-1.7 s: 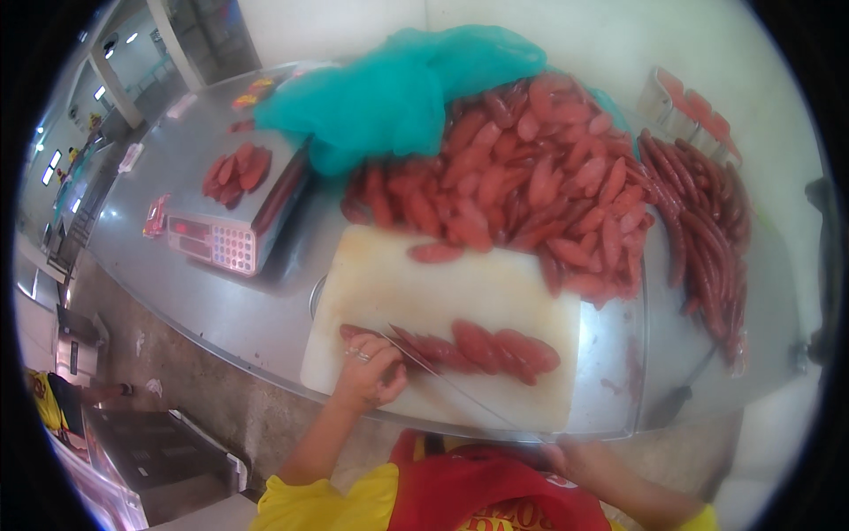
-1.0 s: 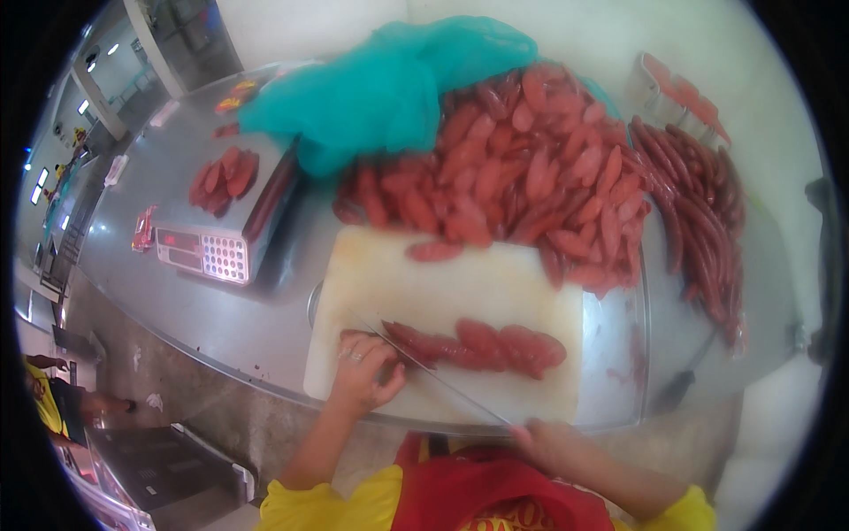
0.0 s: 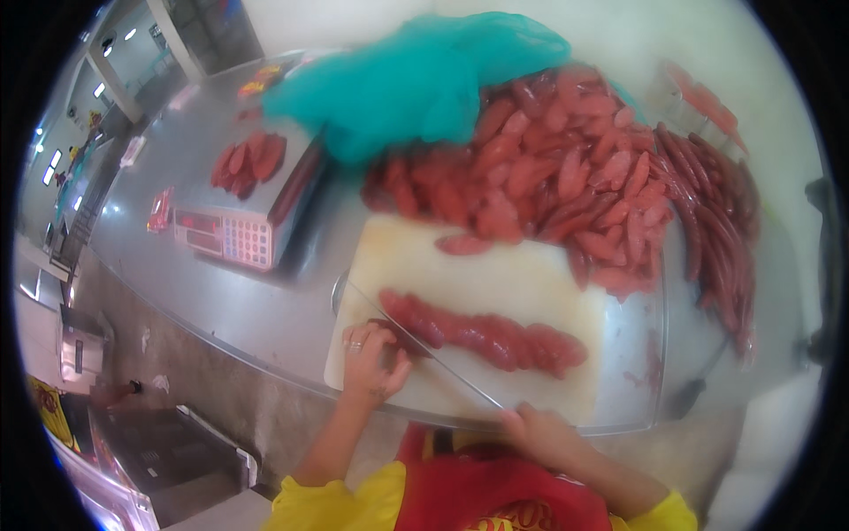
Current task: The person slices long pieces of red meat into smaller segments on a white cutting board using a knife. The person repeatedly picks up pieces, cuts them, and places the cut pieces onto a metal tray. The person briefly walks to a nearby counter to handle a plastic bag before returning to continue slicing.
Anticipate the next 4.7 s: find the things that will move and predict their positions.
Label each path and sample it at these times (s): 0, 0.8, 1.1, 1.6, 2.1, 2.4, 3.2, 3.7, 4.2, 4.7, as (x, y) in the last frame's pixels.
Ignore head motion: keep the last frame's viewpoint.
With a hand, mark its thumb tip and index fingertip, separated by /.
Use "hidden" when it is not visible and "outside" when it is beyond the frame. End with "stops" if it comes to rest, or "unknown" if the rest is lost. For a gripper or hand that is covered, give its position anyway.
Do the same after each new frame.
long kitchen knife: (438, 361) (449, 364) (595, 372) (568, 398) (679, 185) (708, 346) (724, 370) (721, 377) (632, 346) (583, 363)
partly sliced red sausage: (464, 335) (477, 335) (498, 338) (528, 328) (615, 104) hidden hidden hidden hidden hidden
long red sausage: (688, 223) (688, 223) (688, 223) (688, 223) (688, 223) (688, 223) (689, 222) (684, 250) (539, 367) (505, 355)
left hand: (397, 352)/(394, 341) (388, 329)/(377, 312) (447, 297)/(438, 282) (541, 328)/(497, 293) (609, 114)/(572, 80) (556, 395)/(592, 373) (690, 234)/(683, 231) (687, 259)/(682, 247) (516, 380)/(507, 353) (515, 368)/(531, 359)
right hand: (499, 417)/(514, 417) (504, 388)/(517, 422) (618, 415)/(597, 452) (591, 396)/(585, 437) (696, 227)/(680, 267) (709, 380)/(679, 408) (714, 413)/(695, 429) (707, 421)/(685, 436) (644, 402)/(616, 431) (619, 401)/(609, 415)

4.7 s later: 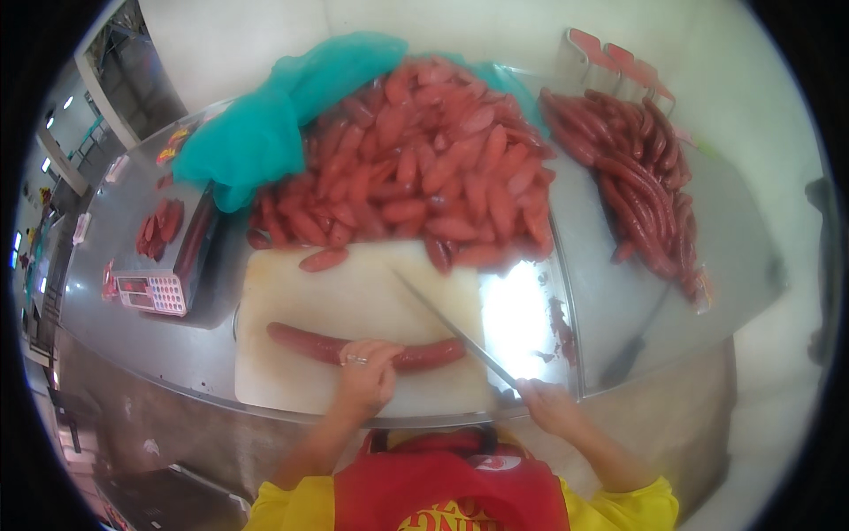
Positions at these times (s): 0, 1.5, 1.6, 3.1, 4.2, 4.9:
long kitchen knife: (474, 348) (426, 338) (433, 344) (438, 353) (424, 359) (402, 358)
long red sausage: (367, 353) (361, 342) (361, 342) (341, 332) (332, 343) (327, 344)
left hand: (391, 364)/(399, 353) (415, 360)/(408, 349) (413, 359)/(406, 349) (405, 354)/(391, 335) (365, 357)/(355, 346) (358, 358)/(347, 347)
right hand: (520, 381)/(525, 396) (488, 375)/(510, 381) (504, 385)/(527, 390) (487, 393)/(508, 400) (487, 401)/(506, 399) (474, 396)/(495, 403)

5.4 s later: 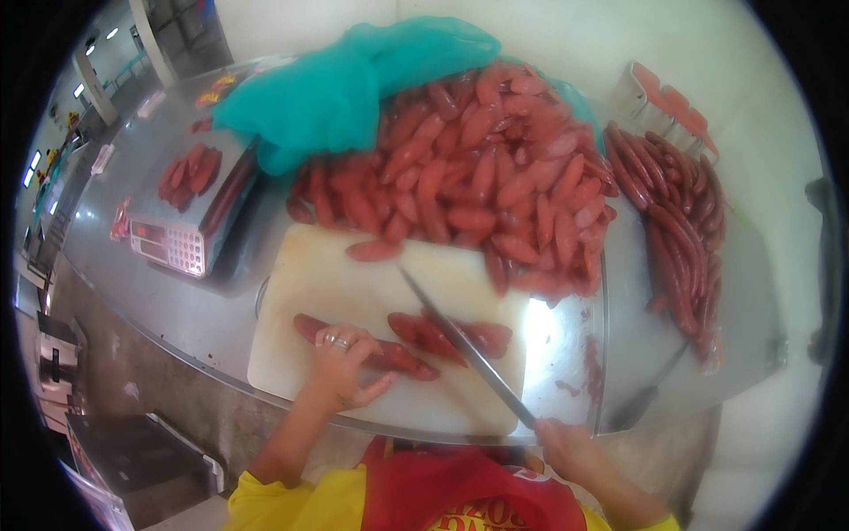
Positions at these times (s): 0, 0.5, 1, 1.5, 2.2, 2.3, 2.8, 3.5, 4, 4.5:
long kitchen knife: (483, 368) (520, 373) (541, 387) (470, 413) (481, 424) (497, 418) (581, 400) (515, 418) (466, 404) (555, 384)
long red sausage: (363, 349) (366, 351) (369, 351) (353, 381) (323, 348) (324, 342) (331, 361) stops
left hand: (388, 369)/(380, 347) (408, 345)/(397, 328) (392, 375)/(396, 336) (395, 378)/(384, 352) (357, 341)/(348, 308) (370, 339)/(368, 309) (503, 385)/(517, 370) (424, 393)/(412, 367) (425, 392)/(421, 382) (485, 366)/(452, 338)
right hand: (538, 420)/(542, 438) (553, 438)/(537, 455) (568, 448)/(551, 469) (527, 461)/(527, 468) (536, 458)/(534, 476) (559, 464)/(553, 485) (598, 456)/(572, 482) (566, 464)/(562, 472) (513, 437)/(520, 447) (581, 441)/(561, 466)

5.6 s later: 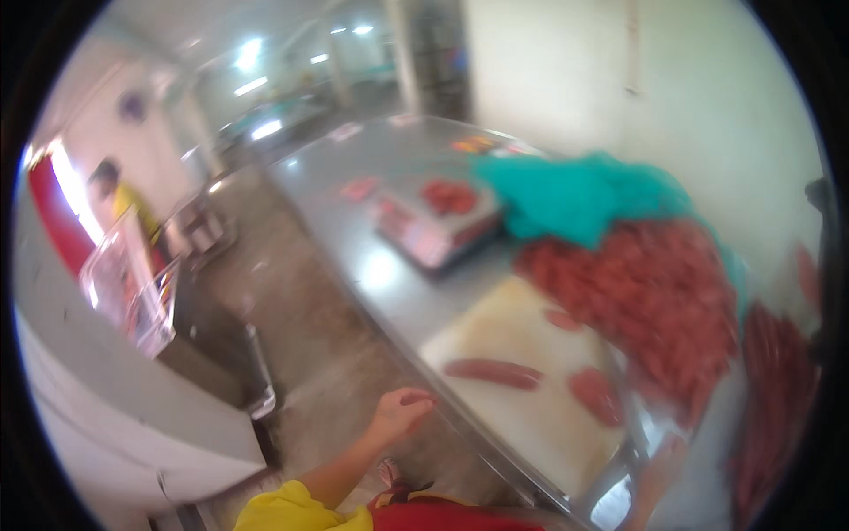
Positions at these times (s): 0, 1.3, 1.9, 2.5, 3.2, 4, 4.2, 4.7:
left hand: (429, 402)/(429, 398) (259, 406)/(260, 413) (231, 263)/(233, 268) (228, 290)/(229, 295) (215, 229)/(215, 233) (185, 246)/(185, 248) (172, 245)/(173, 246) (146, 249)/(146, 250)
right hand: (668, 439)/(670, 440) (265, 230)/(268, 233) (289, 249)/(296, 252) (282, 219)/(287, 220) (243, 181)/(247, 183) (177, 217)/(178, 219) (160, 218)/(160, 219) (134, 233)/(136, 234)

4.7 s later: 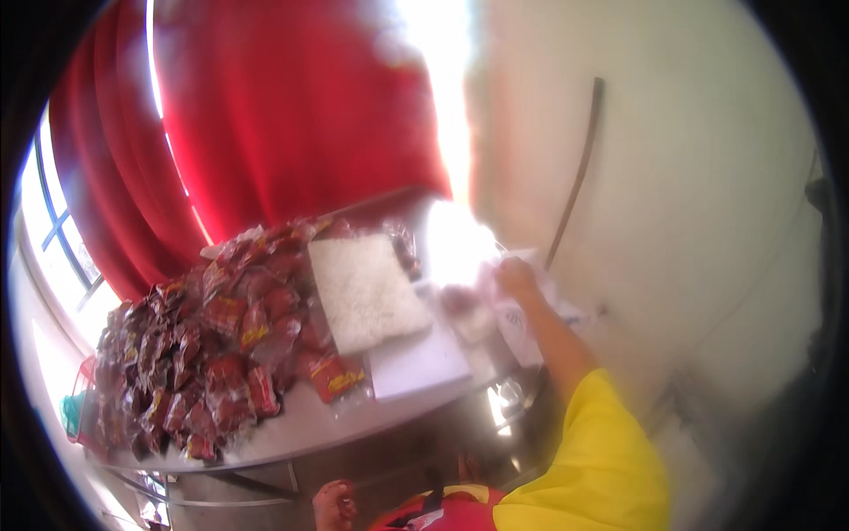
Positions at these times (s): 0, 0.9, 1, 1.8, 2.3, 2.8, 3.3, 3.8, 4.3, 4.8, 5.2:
left hand: (342, 487)/(342, 485) (431, 300)/(436, 302) (440, 305)/(442, 302) (452, 288)/(457, 292) (475, 285)/(475, 287) outside outside outside unknown
right hand: (492, 270)/(498, 270) (460, 303)/(473, 303) (461, 297)/(475, 302) (460, 280)/(464, 287) (504, 301)/(511, 298) (363, 435)/(381, 436) (344, 524)/(350, 519) unknown

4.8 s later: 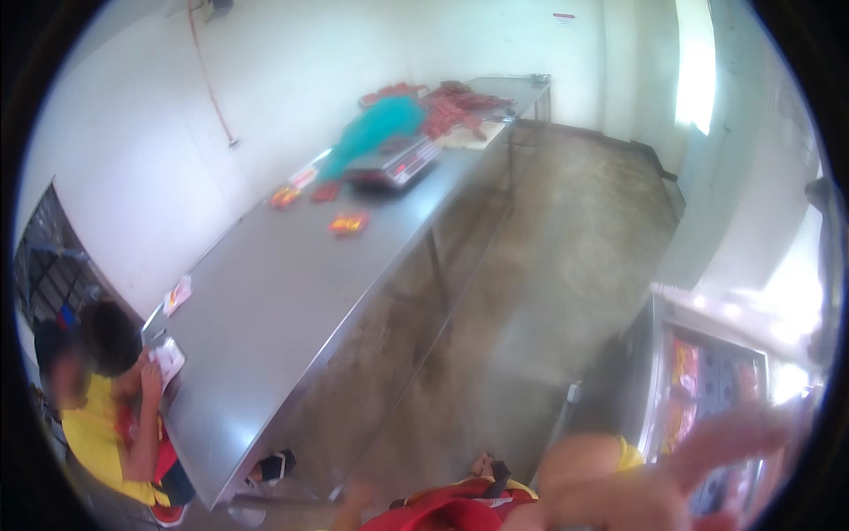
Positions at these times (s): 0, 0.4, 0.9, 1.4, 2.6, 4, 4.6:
left hand: (370, 487)/(365, 490) (414, 413)/(409, 416) (517, 212)/(515, 214) (487, 142)/(485, 144) (489, 140)/(483, 134) stops
right hand: outside/(754, 377) (582, 164)/(562, 121) (564, 266)/(573, 273) (585, 249)/(591, 255) (495, 122)/(492, 121) (514, 116)/(520, 119) (501, 126)/(509, 130)

